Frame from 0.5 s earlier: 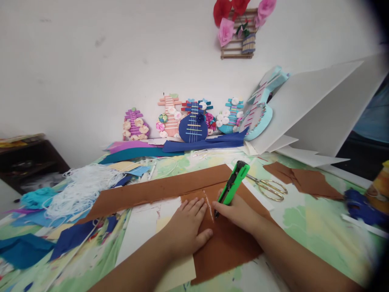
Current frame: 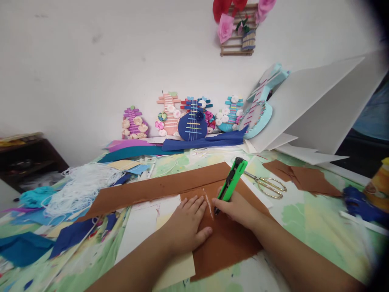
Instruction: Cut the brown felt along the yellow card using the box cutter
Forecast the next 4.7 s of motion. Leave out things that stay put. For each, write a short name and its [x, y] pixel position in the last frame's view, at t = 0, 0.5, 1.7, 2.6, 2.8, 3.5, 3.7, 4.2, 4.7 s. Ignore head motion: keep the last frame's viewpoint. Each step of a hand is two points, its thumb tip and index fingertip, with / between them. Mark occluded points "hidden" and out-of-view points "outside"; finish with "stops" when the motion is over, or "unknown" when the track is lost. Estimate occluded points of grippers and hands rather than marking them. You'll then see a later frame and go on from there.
green box cutter: [230, 182] [230, 187] [225, 193] [226, 188] [225, 188] [228, 189] [225, 194] [232, 186] [227, 187]
right hand: [213, 199]/[220, 205] [210, 203]/[220, 210] [209, 211]/[216, 212] [209, 204]/[215, 211] [208, 206]/[216, 214] [209, 206]/[218, 213] [209, 212]/[216, 214] [211, 201]/[223, 206] [209, 205]/[219, 211]

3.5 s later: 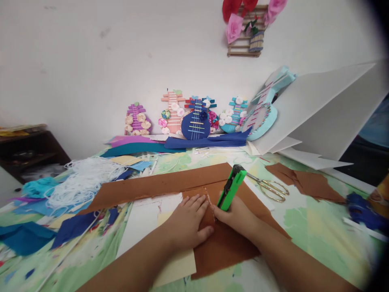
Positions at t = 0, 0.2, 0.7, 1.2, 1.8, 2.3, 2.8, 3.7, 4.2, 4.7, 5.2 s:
right hand: [212, 206]/[220, 213] [211, 211]/[219, 214] [214, 200]/[225, 207] [212, 204]/[221, 211] [212, 205]/[219, 208] [211, 206]/[220, 212] [210, 209]/[220, 213] [212, 213]/[222, 214] [212, 209]/[221, 213] [212, 215]/[221, 215] [212, 211]/[224, 212]

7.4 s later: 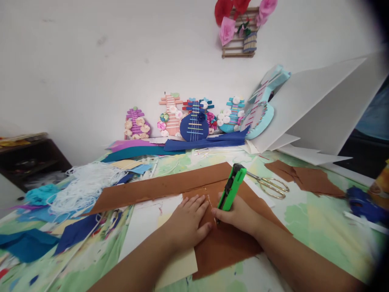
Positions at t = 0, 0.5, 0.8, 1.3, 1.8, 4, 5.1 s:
green box cutter: [232, 189] [229, 199] [232, 196] [232, 196] [242, 187] [303, 198] [303, 198]
gold-handled scissors: [267, 183] [267, 183] [267, 183] [267, 183] [267, 183] hidden [215, 199]
left hand: [212, 223]/[210, 201] [211, 223]/[209, 201] [211, 222]/[208, 201] [212, 222]/[208, 201] [213, 224]/[207, 200] [212, 223]/[205, 198] [209, 212]/[207, 220]
right hand: [212, 210]/[223, 213] [212, 219]/[219, 218] [211, 218]/[223, 216] [212, 219]/[223, 217] [215, 199]/[225, 202] unknown

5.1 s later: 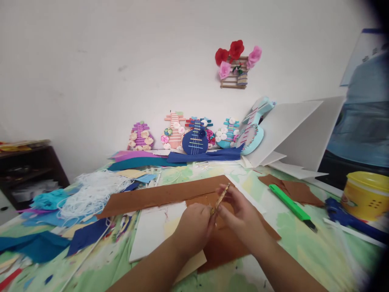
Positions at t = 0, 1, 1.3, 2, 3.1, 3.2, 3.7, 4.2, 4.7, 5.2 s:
gold-handled scissors: [219, 201] [225, 200] [225, 199] [219, 204] [214, 209] [215, 210] [217, 209] [216, 216] [216, 219] [218, 220]
left hand: [214, 213]/[212, 221] [214, 228]/[211, 208] [214, 228]/[211, 208] [215, 229]/[212, 208] [212, 226]/[210, 210] [213, 226]/[211, 210] [215, 231]/[212, 208] [214, 231]/[212, 211] [213, 230]/[211, 215] [214, 230]/[211, 215]
right hand: [218, 202]/[218, 188] [227, 168]/[216, 182] [232, 168]/[219, 181] [209, 172]/[210, 185] [202, 182]/[206, 191] [202, 182]/[206, 192] [206, 177]/[206, 191] [204, 182]/[205, 195] [202, 187]/[205, 198] [203, 188]/[208, 198]

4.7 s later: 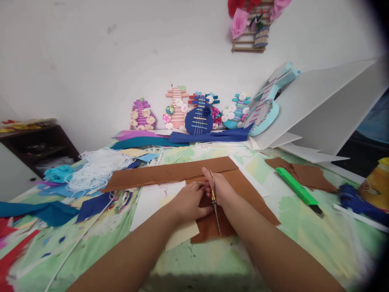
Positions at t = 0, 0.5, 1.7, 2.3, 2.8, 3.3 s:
gold-handled scissors: [214, 200] [216, 202] [228, 190] [231, 186] [248, 192] [248, 187]
pale yellow card: [183, 230] [183, 230] [183, 230] [180, 231] [153, 239] [141, 211]
left hand: [211, 210]/[210, 195] [212, 209]/[210, 195] [213, 210]/[209, 189] [215, 213]/[211, 193] [186, 223]/[189, 208] [205, 198]/[197, 184]
right hand: [202, 168]/[205, 179] [203, 169]/[208, 179] [211, 161]/[216, 172] [229, 154]/[224, 166] [247, 190]/[250, 192] [209, 164]/[212, 163]

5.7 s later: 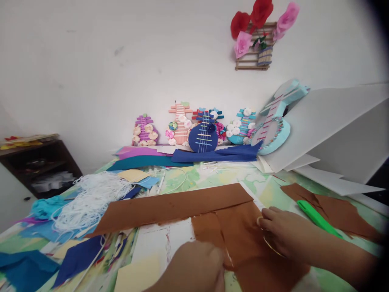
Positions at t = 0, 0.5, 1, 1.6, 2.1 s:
gold-handled scissors: [267, 233] [290, 254] [305, 255] [234, 197] [238, 188]
large brown felt sheet: [243, 242] [246, 243] [248, 250] [241, 247] [241, 247]
left hand: [217, 270]/[216, 276] [205, 193]/[206, 200] [211, 281]/[206, 285] [218, 276]/[212, 281] [227, 256]/[223, 253]
right hand: [271, 236]/[267, 237] [311, 283]/[283, 271] [313, 267]/[318, 272] [229, 201]/[237, 193] [238, 196]/[240, 189]

